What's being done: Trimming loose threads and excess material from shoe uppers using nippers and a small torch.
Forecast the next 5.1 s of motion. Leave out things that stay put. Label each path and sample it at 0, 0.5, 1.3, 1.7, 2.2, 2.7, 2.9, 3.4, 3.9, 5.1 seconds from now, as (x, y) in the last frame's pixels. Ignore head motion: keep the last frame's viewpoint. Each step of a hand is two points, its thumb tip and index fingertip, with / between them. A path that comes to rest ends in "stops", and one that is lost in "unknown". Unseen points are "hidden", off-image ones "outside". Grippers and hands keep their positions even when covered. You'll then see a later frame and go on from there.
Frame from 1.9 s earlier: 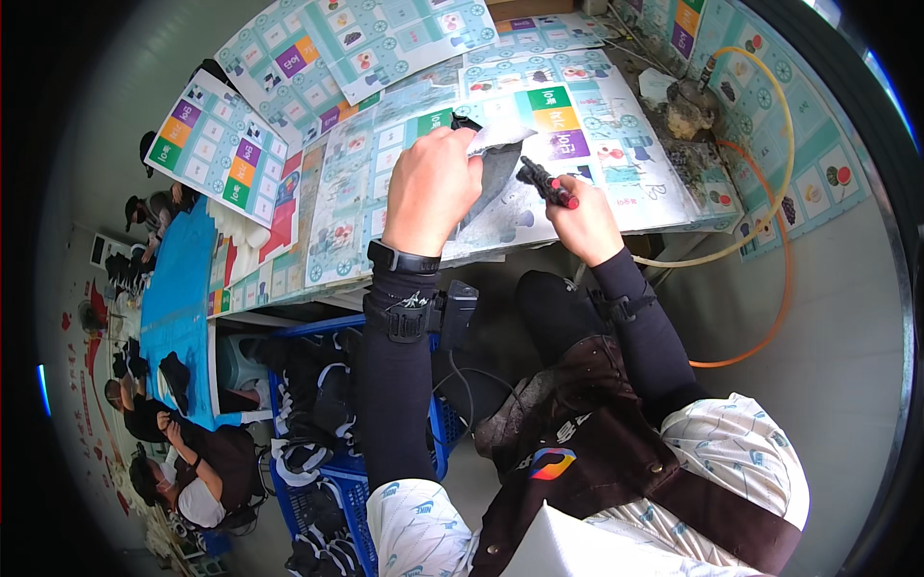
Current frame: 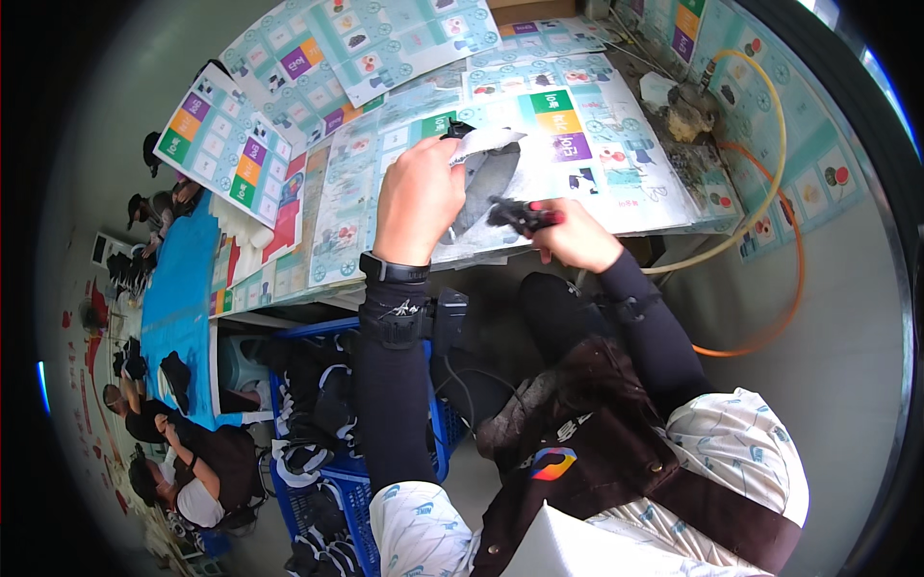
black spray gun with red knobs and hoses: (523, 216) (630, 179) (623, 176) (623, 176) (623, 176) (623, 176) (623, 176) (623, 176) (623, 176) (559, 190)
black shoe upper with white lining: (481, 176) (394, 310) (224, 293) (178, 287) stops
black shoe upper with white lining: hidden hidden (423, 395) (374, 386) (472, 393) (483, 395) (477, 398) (483, 395) (491, 358) (512, 166)
left hand: (461, 157)/(456, 141) (331, 392)/(333, 375) (346, 400)/(317, 396) (358, 413)/(356, 405) (445, 421)/(422, 406) (457, 417)/(451, 410) (441, 409)/(441, 409) (439, 399)/(444, 403) (419, 416)/(398, 375) (506, 130)/(497, 120)
right hand: (540, 232)/(530, 223) (647, 192)/(641, 151) (506, 317)/(488, 310) (455, 343)/(441, 333) (480, 365)/(451, 348) (502, 384)/(493, 376) (484, 382)/(479, 370) (478, 366)/(484, 370) (499, 311)/(463, 293) (566, 205)/(564, 203)

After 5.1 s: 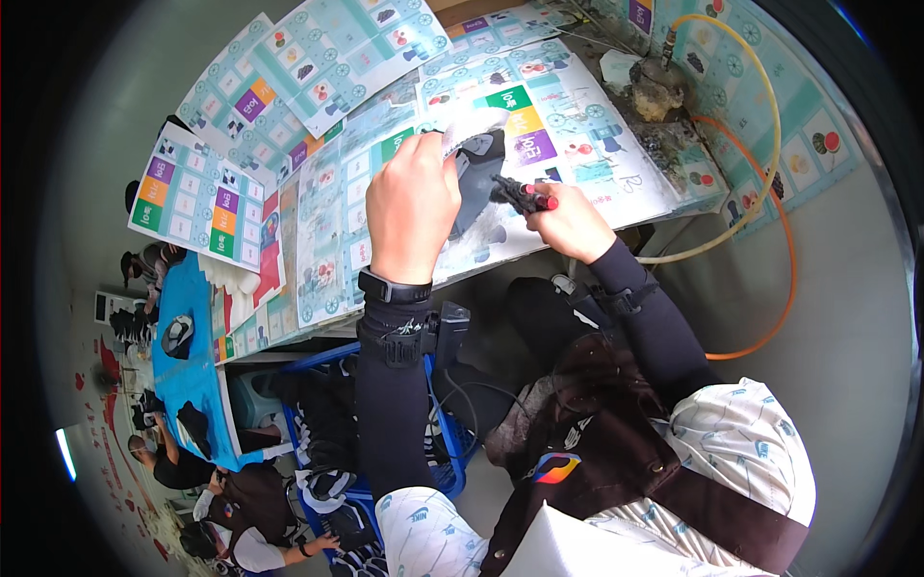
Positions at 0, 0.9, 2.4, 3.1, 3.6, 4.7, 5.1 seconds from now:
black spray gun with red knobs and hoses: (523, 196) (510, 197) (498, 197) (502, 192) (517, 185) (498, 192) (498, 199)
right hand: (532, 212)/(531, 208) (525, 204)/(519, 204) (519, 209)/(519, 213) (521, 206)/(523, 209) (530, 193)/(524, 195) (511, 200)/(510, 203) (510, 208)/(510, 213)

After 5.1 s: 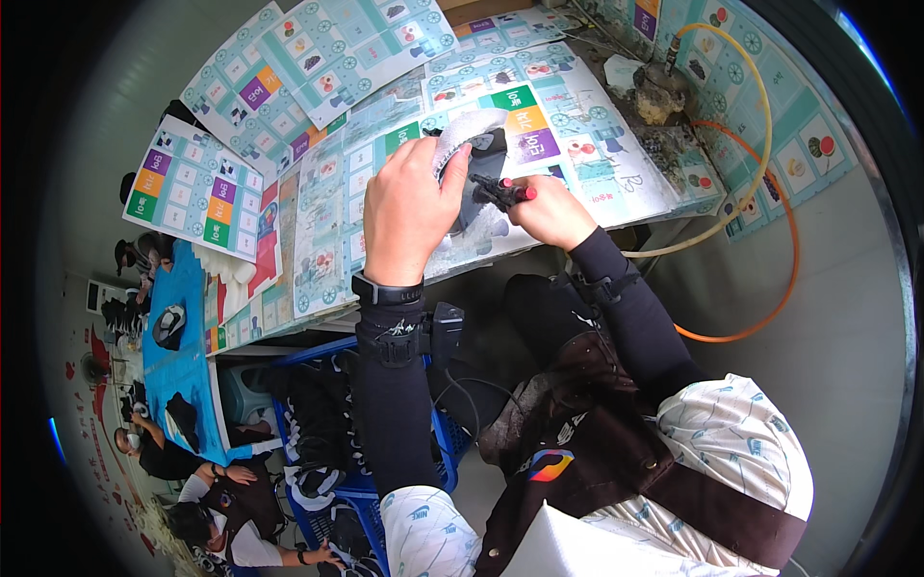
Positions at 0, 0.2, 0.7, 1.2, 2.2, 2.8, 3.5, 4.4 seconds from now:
black spray gun with red knobs and hoses: (502, 193) (501, 203) (509, 209) (516, 190) (522, 175) (529, 174) stops
right hand: (514, 202)/(513, 208) (515, 211)/(512, 215) (523, 218)/(520, 220) (530, 194)/(524, 196) (536, 188)/(527, 183) (542, 184)/(536, 183) stops

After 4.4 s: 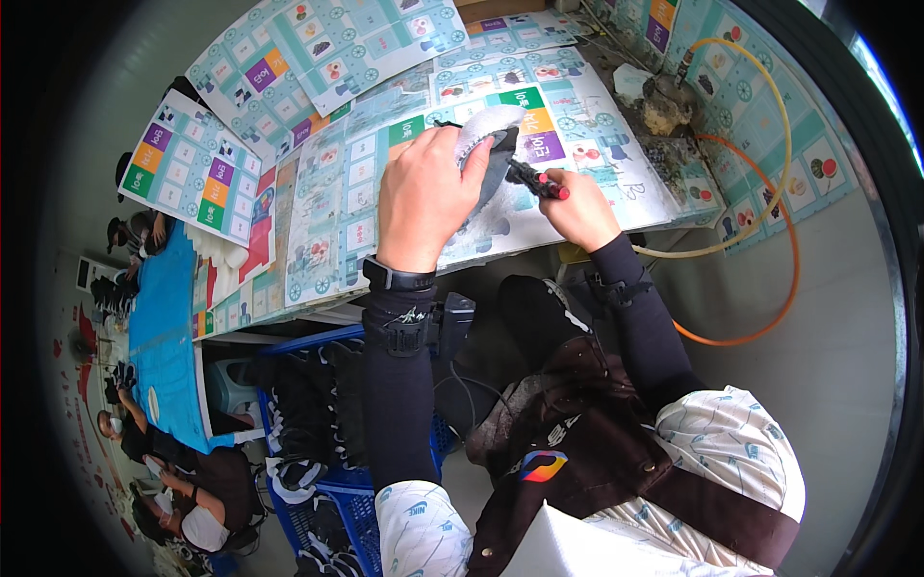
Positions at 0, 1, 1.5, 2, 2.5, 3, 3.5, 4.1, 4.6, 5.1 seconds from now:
black spray gun with red knobs and hoses: (537, 180) (547, 166) (513, 175) (544, 171) (532, 192) (535, 190) (518, 204) (501, 201) (503, 198) (499, 209)
black shoe upper with white lining: (488, 159) (502, 149) (496, 181) (479, 159) (482, 164) (478, 165) stops
left hand: (488, 140)/(457, 139) (498, 133)/(470, 134) (469, 145)/(444, 148) (473, 138)/(443, 145) (481, 146)/(451, 149) (479, 150)/(449, 153) (471, 152)/(443, 155) stops
right hand: (550, 192)/(542, 185) (562, 180)/(555, 174) (532, 195)/(533, 198) (554, 184)/(548, 177) (541, 208)/(540, 200) (545, 204)/(543, 202) (527, 227)/(526, 224) (511, 216)/(512, 216) stops

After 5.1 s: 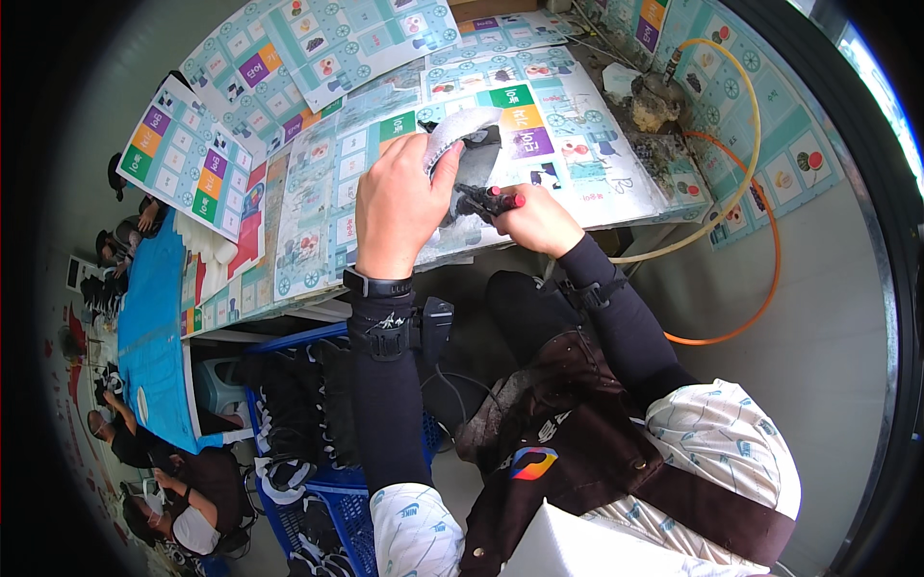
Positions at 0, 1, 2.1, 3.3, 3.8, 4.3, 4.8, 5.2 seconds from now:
black spray gun with red knobs and hoses: (488, 202) (513, 175) (504, 200) (573, 161) stops
black shoe upper with white lining: (468, 162) (464, 162) (427, 174) (145, 316) stops
black shoe upper with white lining: hidden hidden hidden (406, 402) (371, 399) (427, 394) (457, 387) (470, 383)
left hand: (460, 144)/(429, 146) (458, 144)/(430, 143) (393, 156)/(380, 165) (401, 430)/(393, 433) (350, 387)/(347, 385) (395, 416)/(386, 414) (405, 396)/(408, 402) (403, 371)/(415, 365)
right hand: (496, 211)/(500, 215) (519, 190)/(516, 189) (530, 215)/(517, 200) (478, 326)/(457, 318) (454, 342)/(436, 333) (422, 365)/(416, 349) (455, 333)/(460, 336) (448, 362)/(410, 349)

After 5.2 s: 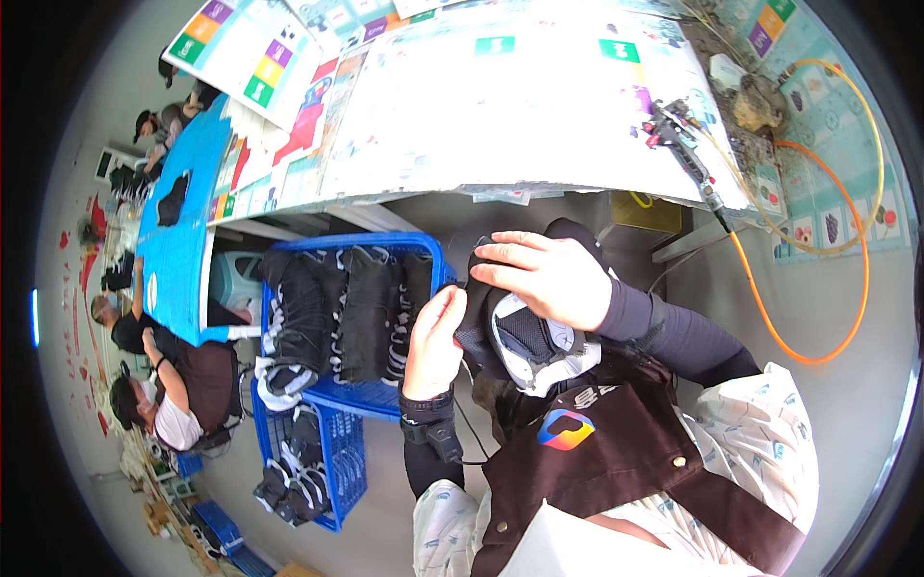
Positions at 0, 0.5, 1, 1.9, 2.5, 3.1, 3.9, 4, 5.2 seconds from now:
black spray gun with red knobs and hoses: (670, 130) (670, 130) (659, 124) (602, 147) (599, 133) (600, 129) (586, 125) (586, 125) (579, 137)
black shoe upper with white lining: (528, 320) (491, 198) (579, 90) (581, 96) (572, 98) (570, 98) stops
left hand: (457, 292)/(470, 288) (399, 246)/(388, 221) (554, 56)/(551, 43) (571, 73)/(569, 54) (555, 83)/(556, 58) (548, 81)/(548, 60) (554, 81)/(550, 55) (553, 81)/(549, 55) (546, 83)/(534, 66)
right hand: (512, 292)/(479, 267) (580, 171)/(591, 140) (669, 141)/(675, 130) (620, 158)/(610, 156) (615, 148)/(605, 146) (610, 147)/(602, 146) (601, 134)/(594, 142) (600, 134)/(593, 143) (595, 151)/(586, 152)

